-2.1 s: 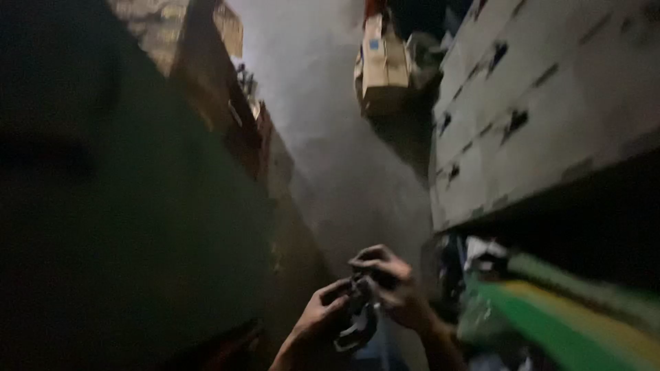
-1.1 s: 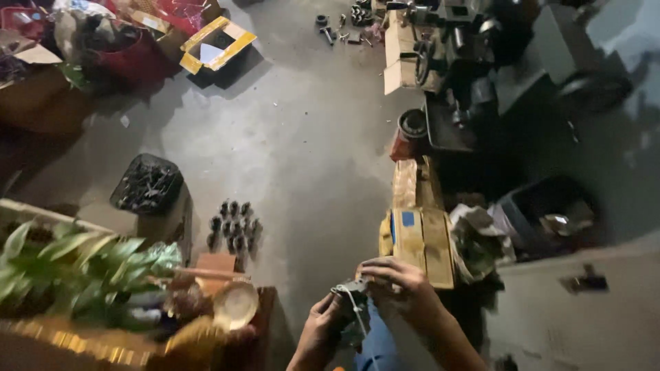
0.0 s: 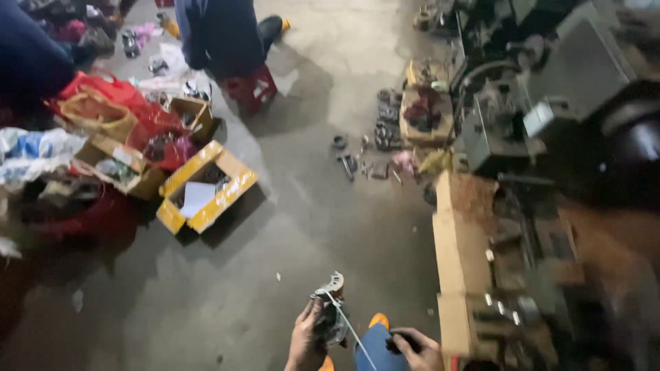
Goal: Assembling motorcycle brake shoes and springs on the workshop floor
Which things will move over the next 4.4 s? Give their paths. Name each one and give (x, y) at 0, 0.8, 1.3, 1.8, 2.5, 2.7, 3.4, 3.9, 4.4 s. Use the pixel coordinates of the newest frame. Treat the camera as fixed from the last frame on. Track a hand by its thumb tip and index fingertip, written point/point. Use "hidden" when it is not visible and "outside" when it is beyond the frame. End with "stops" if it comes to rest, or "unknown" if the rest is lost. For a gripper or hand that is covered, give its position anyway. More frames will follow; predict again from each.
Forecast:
bunch of curved metal brake shoes: (331, 311) (285, 165) (272, 142) (271, 139) (277, 129) (275, 128) (271, 119) stops
white zip tie: (348, 323) (294, 160) (285, 133) (284, 136) (291, 127) (288, 123) (285, 115) (290, 117) (291, 120)
left hand: (319, 299)/(334, 294) (276, 159)/(283, 160) (271, 135)/(268, 135) (272, 138)/(269, 133) (267, 135)/(265, 130) (260, 129)/(261, 130) (259, 118)/(258, 114) (283, 121)/(284, 117) (283, 118)/(284, 117)
right hand: (396, 340)/(392, 334) (308, 170)/(304, 167) (299, 132)/(295, 132) (297, 138)/(296, 139) (303, 134)/(304, 136) (302, 127)/(302, 129) (300, 121)/(299, 122) (300, 117)/(299, 120) (303, 126)/(306, 127)

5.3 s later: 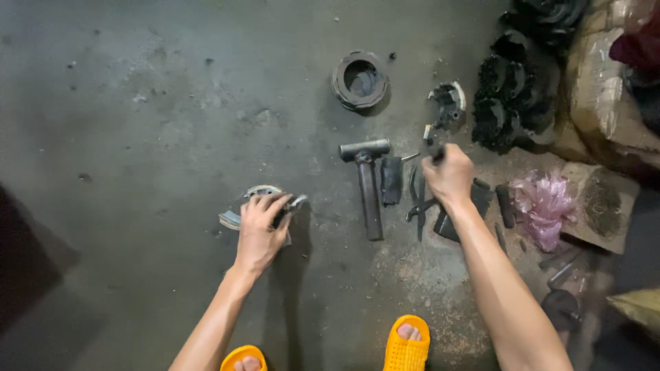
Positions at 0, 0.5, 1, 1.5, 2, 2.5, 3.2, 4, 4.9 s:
white zip tie: (297, 201) (284, 207) (294, 205) (299, 205) (301, 205) (299, 205) (296, 202) (294, 204) hidden
thin hooked metal rod: (435, 153) (347, 267) (351, 228) (340, 194) (338, 196) (333, 202) (340, 197) (323, 218) (317, 205)
left hand: (290, 216)/(294, 197) (313, 286)/(327, 261) (288, 228)/(281, 208) (296, 206)/(297, 204) (297, 206)/(295, 204) (296, 204)/(294, 203) (293, 202)/(293, 201) (295, 208)/(293, 206) (302, 210)/(302, 200)
right hand: (429, 159)/(437, 155) (359, 255)/(354, 265) (305, 243)/(300, 233) (308, 205)/(305, 201) (307, 204)/(306, 202) (304, 203)/(303, 202) (309, 201)/(309, 201) (294, 208)/(290, 208) (298, 205)/(297, 205)

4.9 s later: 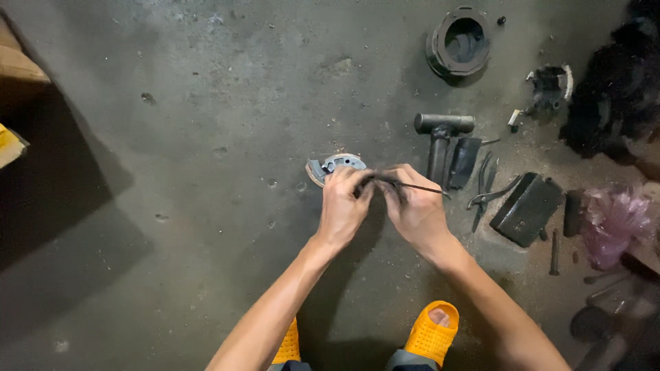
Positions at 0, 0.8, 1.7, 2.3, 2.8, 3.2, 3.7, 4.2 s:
bunch of curved metal brake shoes: (333, 169) (334, 169) (334, 159) (354, 185) (368, 186) (374, 188) (379, 189) (383, 188)
white zip tie: hidden (366, 179) (377, 171) (371, 177) (389, 162) (385, 145) (382, 137) (380, 137)
thin hooked metal rod: (410, 185) hidden (427, 174) (443, 205) (414, 170) (402, 121) (444, 154) (452, 165)
left hand: (374, 185)/(377, 175) (358, 188)/(364, 187) (373, 176)/(378, 157) (373, 172)/(368, 170) (376, 169)/(374, 169) (374, 159)/(372, 170) stops
right hand: (382, 181)/(382, 181) (366, 184)/(358, 180) (415, 173)/(412, 173) (411, 188)/(407, 185) (395, 164)/(397, 164) (388, 140)/(397, 145) (423, 153)/(422, 148) (409, 162)/(412, 161)

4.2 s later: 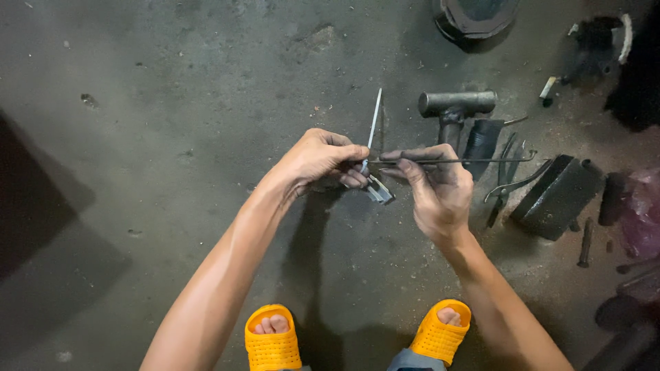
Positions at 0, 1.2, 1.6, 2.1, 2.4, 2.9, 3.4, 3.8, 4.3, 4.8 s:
bunch of curved metal brake shoes: (373, 188) (374, 187) (331, 165) (323, 166) (360, 193) (379, 207) (337, 143) (296, 185) (296, 185) (298, 87)
white zip tie: (373, 126) (375, 116) (406, 114) (392, 156) (387, 169) (381, 180) (388, 159) (285, 334) (285, 334) (363, 228)
thin hooked metal rod: (452, 161) (406, 146) (417, 138) (385, 176) (362, 195) (357, 171) (300, 86) (481, 121) (469, 176) (459, 223)
left hand: (366, 152)/(358, 162) (362, 155)/(361, 162) (370, 164)/(375, 162) (362, 179)/(366, 180) (372, 198)/(377, 203) (373, 185)/(378, 186) (334, 108)/(330, 114) (381, 158)/(375, 153) (268, 146)/(264, 147) (256, 56)/(261, 42)
right hand: (401, 159)/(404, 156) (389, 147)/(396, 146) (382, 149)/(387, 149) (371, 181)/(379, 174) (376, 182)/(371, 183) (386, 178)/(374, 175) (385, 150)/(410, 129) (419, 139)/(405, 126) (394, 163)/(409, 146) (404, 160)/(403, 150)

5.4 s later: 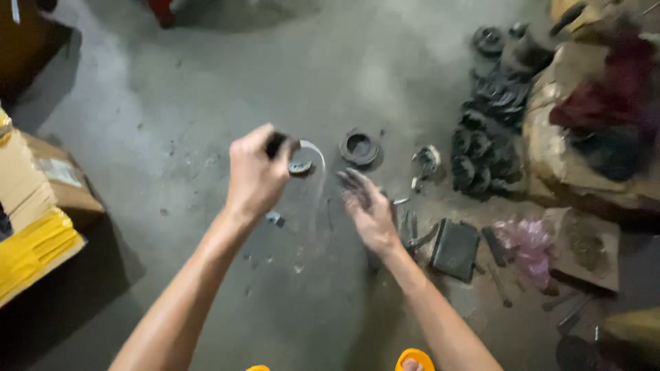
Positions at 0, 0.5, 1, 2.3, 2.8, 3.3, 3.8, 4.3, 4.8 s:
white zip tie: (320, 165) (348, 169) (388, 136) (407, 157) (393, 202) (398, 191) (396, 190) (393, 192) (394, 174)
left hand: (296, 144)/(289, 153) (311, 173)/(353, 140) (368, 78)/(373, 81) (396, 179)/(406, 172) (388, 178)/(395, 171) (394, 175)/(396, 164) (391, 165)/(394, 163) (380, 164)/(386, 154) (380, 153)/(385, 140)
right hand: (347, 200)/(346, 172) (350, 201)/(341, 199) (426, 199)/(429, 178) (399, 163)/(396, 156) (405, 186)/(400, 174) (419, 164)/(414, 154) (406, 174)/(400, 168) (399, 191)/(393, 187) (403, 171)/(399, 161)

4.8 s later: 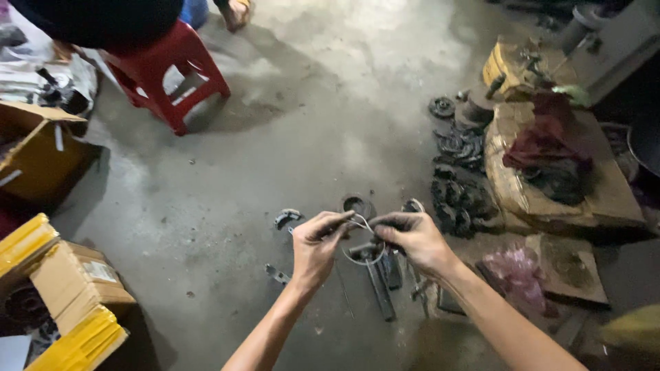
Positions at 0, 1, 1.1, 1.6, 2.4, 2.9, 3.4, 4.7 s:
white zip tie: (363, 239) (359, 230) (359, 231) (359, 232) (375, 223) (364, 213) (348, 232) (377, 210)
left hand: (350, 224)/(351, 214) (323, 204)/(326, 206) (327, 207)/(325, 206) (327, 208)/(326, 209) (372, 246)/(382, 241) (353, 214)/(353, 207) (350, 221)/(349, 217) (359, 228)/(357, 212)
right hand: (373, 235)/(370, 227) (379, 240)/(369, 211) (380, 238)/(368, 214) (370, 245)/(367, 239) (391, 217)/(386, 210) (381, 222)/(382, 212) (379, 221)/(371, 208) (395, 204)/(399, 203)

